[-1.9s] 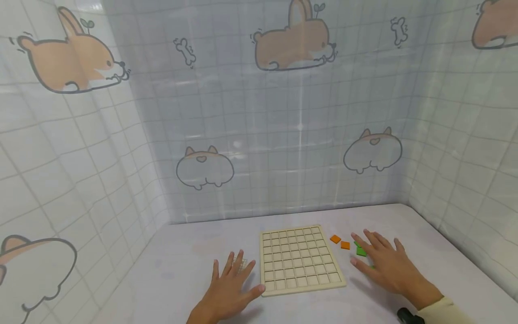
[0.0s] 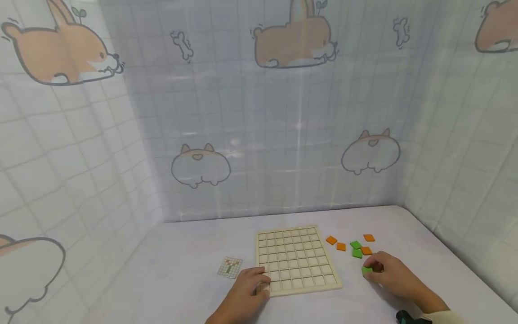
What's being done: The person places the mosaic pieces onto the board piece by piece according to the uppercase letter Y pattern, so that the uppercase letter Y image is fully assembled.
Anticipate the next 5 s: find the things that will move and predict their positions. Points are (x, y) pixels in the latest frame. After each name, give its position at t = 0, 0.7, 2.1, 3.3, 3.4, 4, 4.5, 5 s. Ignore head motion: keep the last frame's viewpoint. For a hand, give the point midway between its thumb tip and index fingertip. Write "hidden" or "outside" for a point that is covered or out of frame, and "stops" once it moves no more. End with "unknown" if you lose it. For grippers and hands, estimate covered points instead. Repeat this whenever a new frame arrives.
green square mosaic tile: (367, 270) (364, 268) (357, 263) (321, 254) (317, 254) (303, 258) (298, 263) (297, 267)
right hand: (360, 273) (355, 272) (352, 262) (314, 253) (311, 253) (296, 256) (291, 263) (290, 266)

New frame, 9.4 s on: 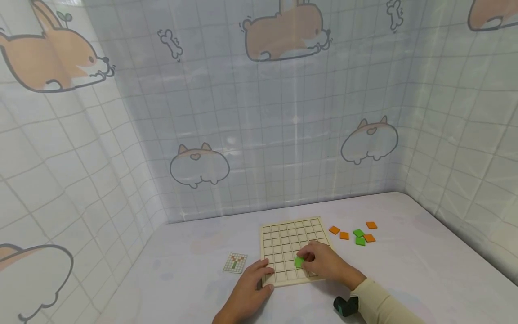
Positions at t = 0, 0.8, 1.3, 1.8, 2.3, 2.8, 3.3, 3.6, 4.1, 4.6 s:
right hand: (293, 264) (293, 263) (319, 246) (347, 235) (357, 237) (357, 241) (355, 243) (355, 243) (353, 244) (355, 240)

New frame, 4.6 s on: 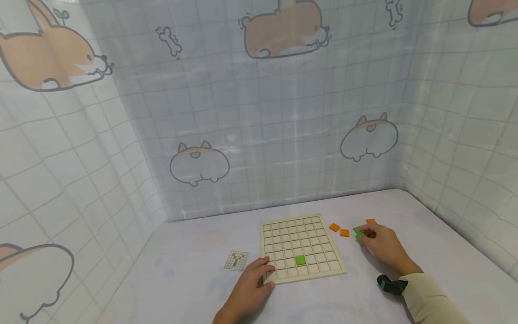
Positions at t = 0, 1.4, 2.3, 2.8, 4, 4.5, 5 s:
green square mosaic tile: (359, 236) (348, 234) (340, 238) (327, 242) (309, 238) (304, 241) (303, 244)
right hand: (355, 237) (343, 235) (334, 240) (320, 244) (302, 239) (298, 242) (297, 246)

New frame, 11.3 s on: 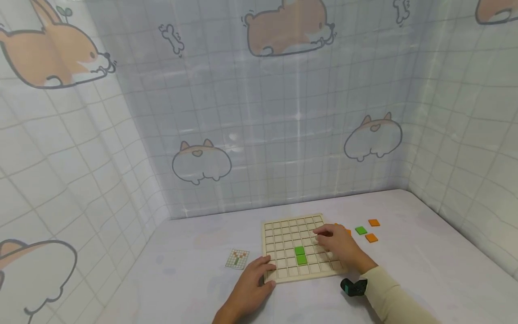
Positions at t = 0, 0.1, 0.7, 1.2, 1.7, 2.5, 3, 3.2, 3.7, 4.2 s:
right hand: (309, 236) (316, 233) (354, 218) (359, 224) (357, 230) (356, 232) (357, 233) (357, 232) (357, 229) (357, 226)

